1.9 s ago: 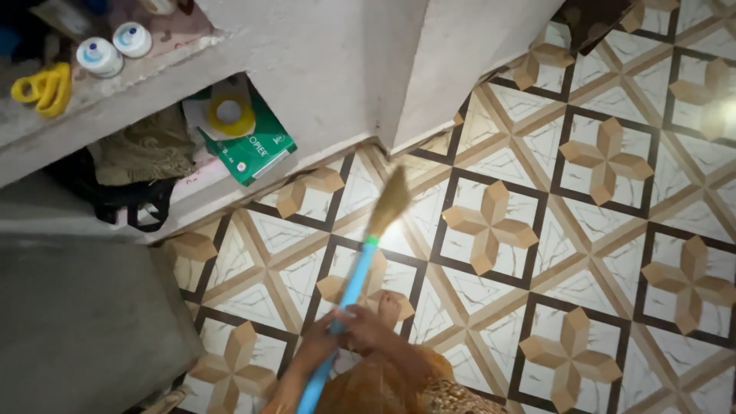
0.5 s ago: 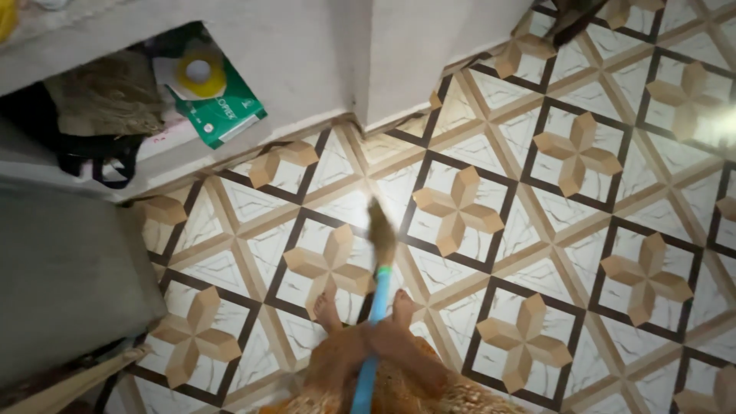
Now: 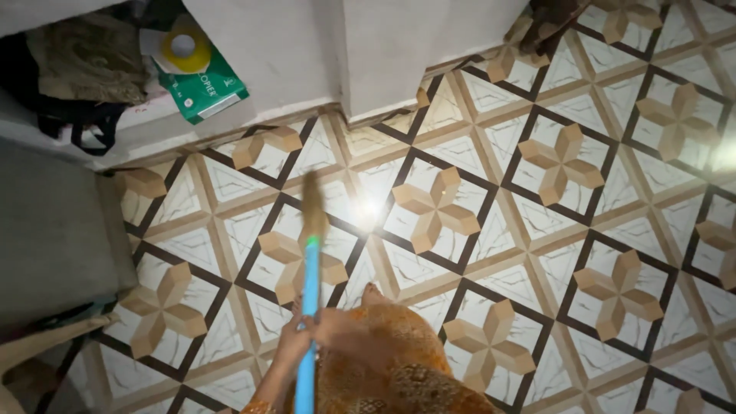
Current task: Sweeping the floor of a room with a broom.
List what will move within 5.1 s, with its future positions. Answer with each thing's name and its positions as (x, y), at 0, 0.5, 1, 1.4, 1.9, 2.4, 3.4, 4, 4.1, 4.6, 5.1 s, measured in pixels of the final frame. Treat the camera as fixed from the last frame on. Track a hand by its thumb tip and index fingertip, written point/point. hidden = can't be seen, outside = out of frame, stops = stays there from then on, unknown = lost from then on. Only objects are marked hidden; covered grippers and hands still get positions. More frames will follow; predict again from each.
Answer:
grass broom with blue handle: (313, 252) (360, 288) (310, 343) (390, 335) (352, 357) (412, 340) (337, 413) outside (387, 411) (379, 408) (408, 359)
left hand: (315, 324)/(319, 320) (365, 334)/(368, 332) (343, 393)/(337, 384) (403, 378)/(398, 368) outside/(373, 398) (421, 404)/(422, 390) outside outside outside outside outside/(434, 400)
right hand: (304, 320)/(313, 334) (342, 338)/(353, 335) outside (390, 400)/(406, 411) outside outside outside outside outside outside outside

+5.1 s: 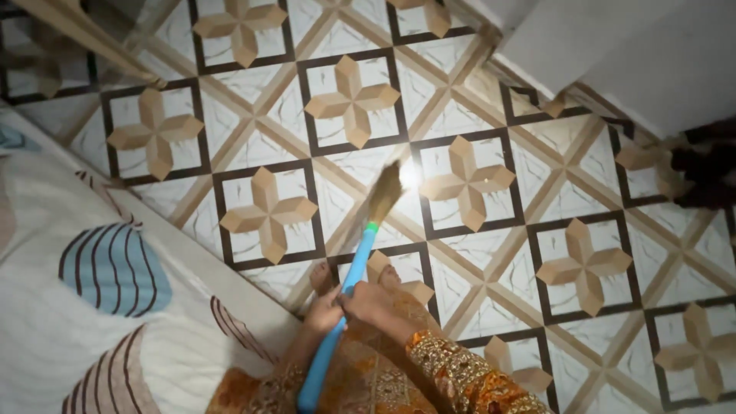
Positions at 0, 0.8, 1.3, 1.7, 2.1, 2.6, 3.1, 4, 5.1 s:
grass broom with blue handle: (369, 236) (307, 268) (253, 268) (346, 271) (357, 238) (376, 264) (330, 219) (397, 200) (388, 220)
left hand: (346, 304)/(347, 283) (309, 312)/(312, 315) (263, 325)/(266, 314) (342, 322)/(345, 312) (322, 312)/(332, 286) (354, 313)/(358, 299) (327, 294)/(322, 267) (373, 276)/(374, 241) (386, 271)/(388, 259)
right hand: (340, 296)/(354, 300) (305, 316)/(313, 328) (258, 318)/(272, 325) (342, 318)/(346, 324) (324, 300)/(322, 315) (352, 299)/(351, 322) (325, 285)/(323, 296) (372, 260)/(373, 280) (375, 268)/(378, 274)

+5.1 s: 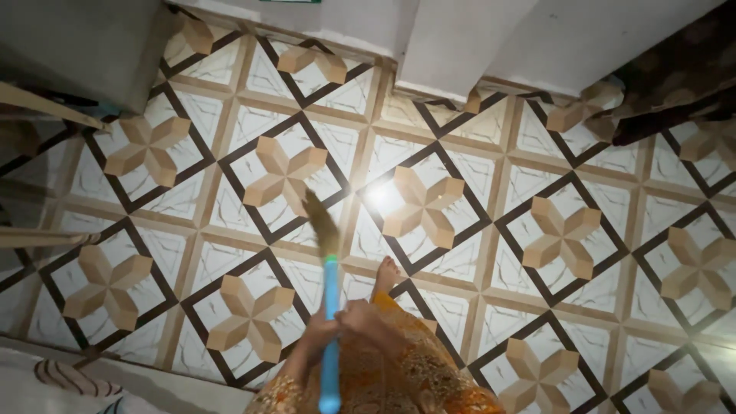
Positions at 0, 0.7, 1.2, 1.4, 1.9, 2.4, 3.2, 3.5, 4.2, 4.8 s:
grass broom with blue handle: (331, 268) (343, 219) (403, 254) (403, 240) (376, 240) (366, 182) (372, 182) (308, 138) (337, 148) (367, 171)
left hand: (345, 322)/(345, 307) (340, 306)/(333, 276) (375, 309)/(377, 293) (368, 308)/(374, 286) (353, 294)/(358, 278) (335, 253)/(338, 224) (335, 248)/(336, 222) (301, 212)/(292, 187) (305, 227)/(304, 203) (338, 234)/(341, 204)
right hand: (339, 317)/(345, 322) (332, 291)/(340, 305) (371, 298)/(368, 302) (363, 290)/(359, 301) (354, 288)/(358, 293) (328, 245)/(331, 254) (325, 236)/(329, 248) (298, 211)/(296, 215) (298, 217)/(297, 226) (345, 217)/(343, 215)

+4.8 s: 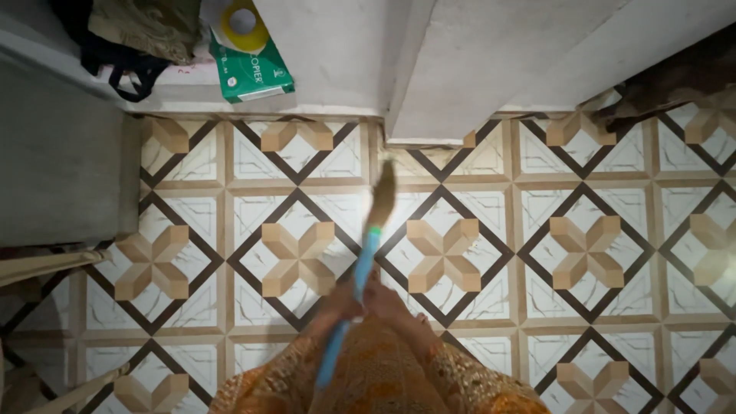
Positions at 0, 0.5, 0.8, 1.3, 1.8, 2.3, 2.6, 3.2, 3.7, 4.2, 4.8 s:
grass broom with blue handle: (373, 239) (335, 220) (265, 196) (370, 233) (344, 239) (429, 259) (392, 243) (449, 254) (396, 270) (441, 273) (432, 301)
left hand: (361, 309)/(355, 276) (341, 305)/(338, 282) (289, 255)/(276, 240) (358, 293)/(352, 267) (340, 316)/(336, 286) (398, 325)/(398, 301) (372, 326)/(374, 305) (443, 301)/(423, 283) (400, 339)/(397, 319) (425, 353)/(422, 320) (422, 371)/(420, 362)
right hand: (363, 297)/(361, 292) (323, 295)/(337, 297) (282, 264)/(282, 260) (352, 288)/(352, 286) (340, 310)/(344, 311) (401, 314)/(401, 311) (376, 320)/(366, 322) (446, 305)/(434, 308) (404, 334)/(408, 341) (419, 325)/(434, 307) (424, 344)/(423, 356)

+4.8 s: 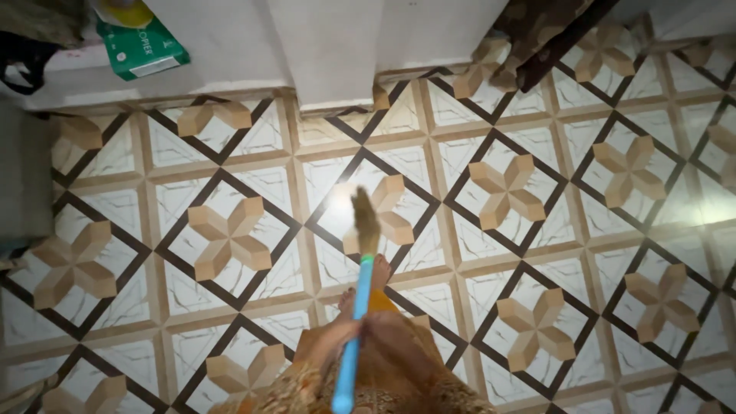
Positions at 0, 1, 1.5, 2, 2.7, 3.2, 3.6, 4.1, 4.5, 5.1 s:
grass broom with blue handle: (367, 268) (398, 278) (369, 324) (367, 323) (372, 363) (285, 408) (370, 398) outside outside outside
left hand: (357, 334)/(359, 327) (393, 338)/(375, 318) (398, 384)/(379, 363) (393, 399)/(377, 368) outside outside outside outside outside outside
right hand: (365, 311)/(367, 323) (382, 330)/(381, 341) (389, 378)/(396, 373) (382, 389)/(385, 383) outside outside outside outside outside outside

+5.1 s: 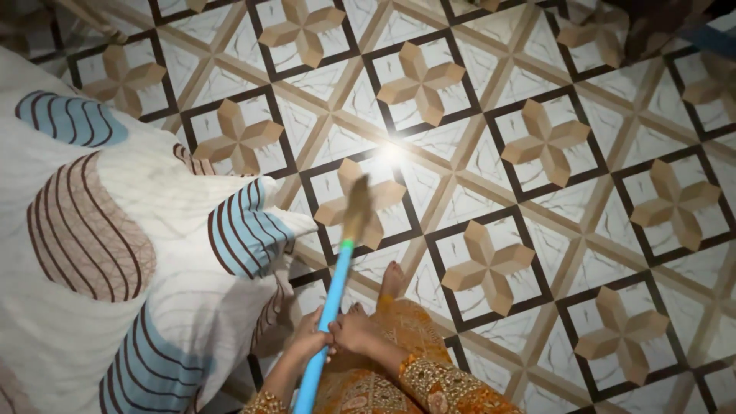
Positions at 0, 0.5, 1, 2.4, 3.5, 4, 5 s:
grass broom with blue handle: (346, 253) (382, 262) (326, 226) (406, 221) (474, 192) (444, 198) (454, 181)
left hand: (332, 339)/(330, 307) (356, 315)/(365, 299) (325, 303)/(322, 273) (388, 281)/(390, 256) (442, 263)/(442, 230) (447, 257)/(440, 240) (440, 244)/(427, 222)
right hand: (332, 324)/(338, 328) (352, 311)/(355, 317) (328, 289)/(334, 298) (388, 269)/(383, 278) (431, 253)/(427, 259) (432, 256)/(434, 269) (442, 238)/(436, 250)

